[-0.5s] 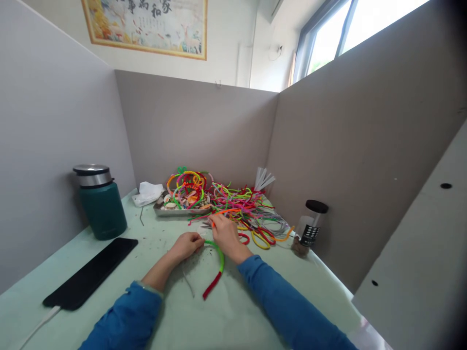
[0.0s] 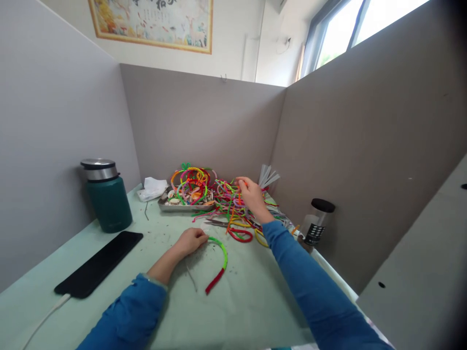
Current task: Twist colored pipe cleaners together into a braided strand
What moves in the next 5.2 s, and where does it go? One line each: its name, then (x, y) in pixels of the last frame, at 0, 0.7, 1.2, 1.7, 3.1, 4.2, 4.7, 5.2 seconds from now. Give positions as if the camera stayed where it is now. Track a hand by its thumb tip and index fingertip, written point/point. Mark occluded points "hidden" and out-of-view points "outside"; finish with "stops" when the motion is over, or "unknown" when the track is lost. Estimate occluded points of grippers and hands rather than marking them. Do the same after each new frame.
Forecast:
orange pipe cleaner: (235, 193) (204, 204) (201, 209) (220, 209) (221, 221) (224, 255) (208, 262) (227, 259)
headband wrapped in green and red: (221, 245) (220, 243) (220, 258) stops
left hand: (208, 236)/(204, 244) (203, 227)/(204, 228) (209, 234)/(212, 232) (215, 242)/(208, 249) (218, 247)/(214, 248) (208, 223)/(205, 233) stops
right hand: (242, 177)/(236, 177) (205, 222)/(200, 211) (198, 243)/(198, 220) (221, 218)/(218, 215) (221, 218)/(217, 222) (211, 233)/(210, 240) (211, 226)/(210, 237) (208, 230)/(212, 238)

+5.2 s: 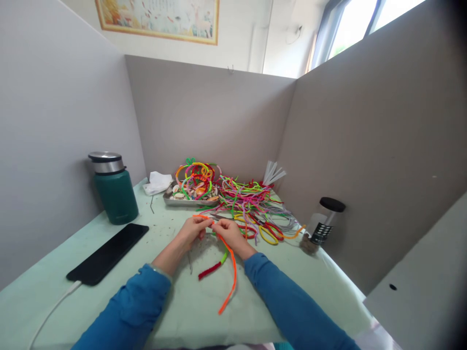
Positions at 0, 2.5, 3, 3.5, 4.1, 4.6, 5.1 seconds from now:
orange pipe cleaner: (232, 255) hidden (205, 240) (205, 240) (207, 238) (209, 240) (211, 235)
red-handled scissors: (236, 225) (228, 224) (226, 225) (222, 225) stops
right hand: (213, 225)/(217, 233) (226, 232)/(226, 220) (223, 235)/(226, 223) (220, 236)/(222, 223) stops

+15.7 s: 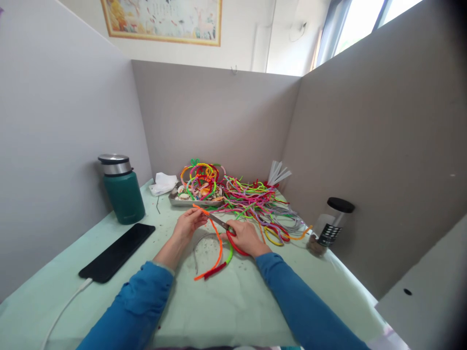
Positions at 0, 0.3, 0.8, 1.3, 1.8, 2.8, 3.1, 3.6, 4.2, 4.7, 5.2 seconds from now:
left hand: (203, 211)/(203, 212) (203, 211)/(203, 212) (203, 211)/(203, 212) (204, 211)/(204, 212) (204, 212)/(203, 212) (203, 212)/(202, 213) (203, 210)/(204, 212) (209, 215)/(213, 208) (213, 218)/(213, 216) (208, 215)/(212, 211) (209, 216)/(208, 215)
right hand: (221, 236)/(228, 229) (221, 236)/(228, 230) (222, 236)/(227, 229) (222, 237)/(227, 229) (222, 236)/(228, 228) (225, 230)/(233, 227) (230, 229)/(235, 220) (226, 225)/(227, 226) (217, 231)/(220, 235) (231, 222)/(233, 223) (237, 227)/(239, 223)

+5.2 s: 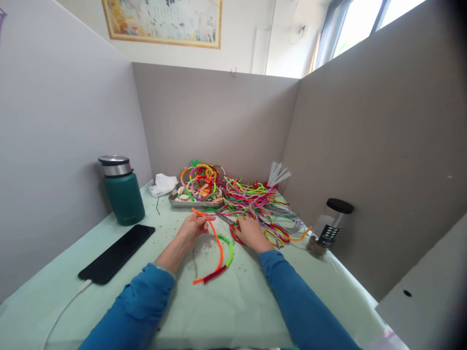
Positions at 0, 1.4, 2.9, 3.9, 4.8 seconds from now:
left hand: (209, 217)/(208, 216) (204, 212)/(203, 213) (201, 210)/(200, 213) (201, 211)/(200, 213) (209, 221)/(205, 214)
right hand: (237, 228)/(239, 225) (227, 233)/(227, 222) (224, 237)/(226, 224) (233, 227)/(234, 218) (222, 225)/(225, 235)

